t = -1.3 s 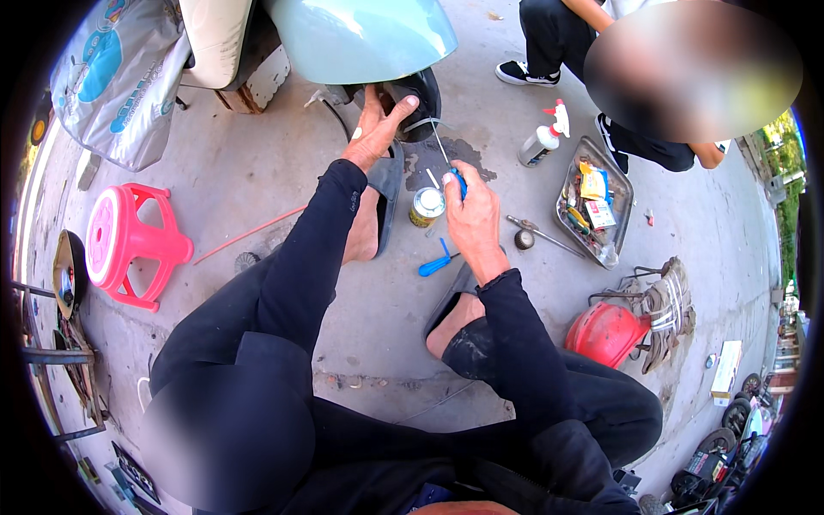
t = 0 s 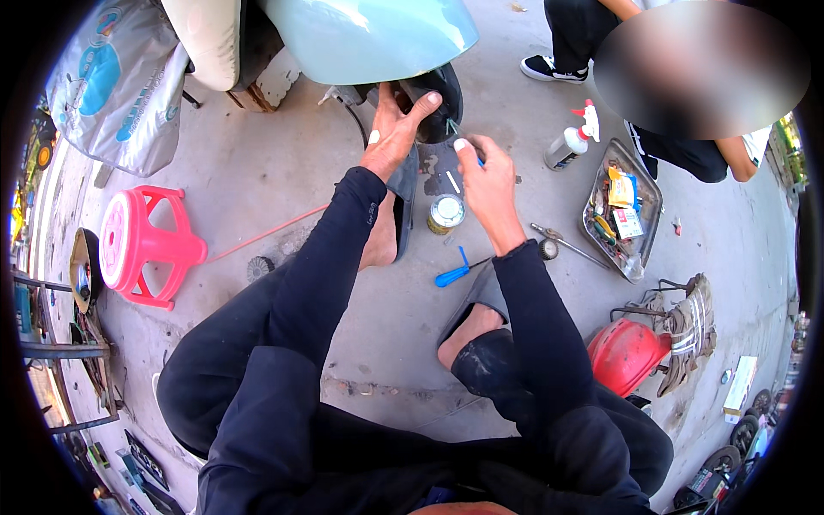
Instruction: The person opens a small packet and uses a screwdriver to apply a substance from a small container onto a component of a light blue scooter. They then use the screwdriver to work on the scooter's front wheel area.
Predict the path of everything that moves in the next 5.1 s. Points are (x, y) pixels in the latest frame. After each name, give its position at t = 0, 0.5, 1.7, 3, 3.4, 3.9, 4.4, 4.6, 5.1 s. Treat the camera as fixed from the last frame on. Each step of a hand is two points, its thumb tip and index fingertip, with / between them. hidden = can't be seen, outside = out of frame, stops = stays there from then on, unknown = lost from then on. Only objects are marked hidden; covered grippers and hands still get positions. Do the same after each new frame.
blue-handled screwdriver: (474, 156) (457, 142) (472, 162) (479, 149) hidden hidden hidden hidden hidden
left hand: (439, 94)/(400, 69) (431, 92)/(394, 71) (441, 94)/(395, 73) (475, 163)/(481, 148) (613, 389)/(660, 284) (518, 294)/(559, 258) (522, 347)/(563, 303) (540, 335)/(578, 301) (549, 327)/(586, 301)
right hand: (458, 141)/(461, 143) (443, 128)/(445, 140) (466, 162)/(468, 153) (542, 215)/(532, 190) (556, 339)/(560, 266) (489, 298)/(472, 250) (495, 303)/(479, 264) (505, 301)/(491, 264) (521, 299)/(511, 261)

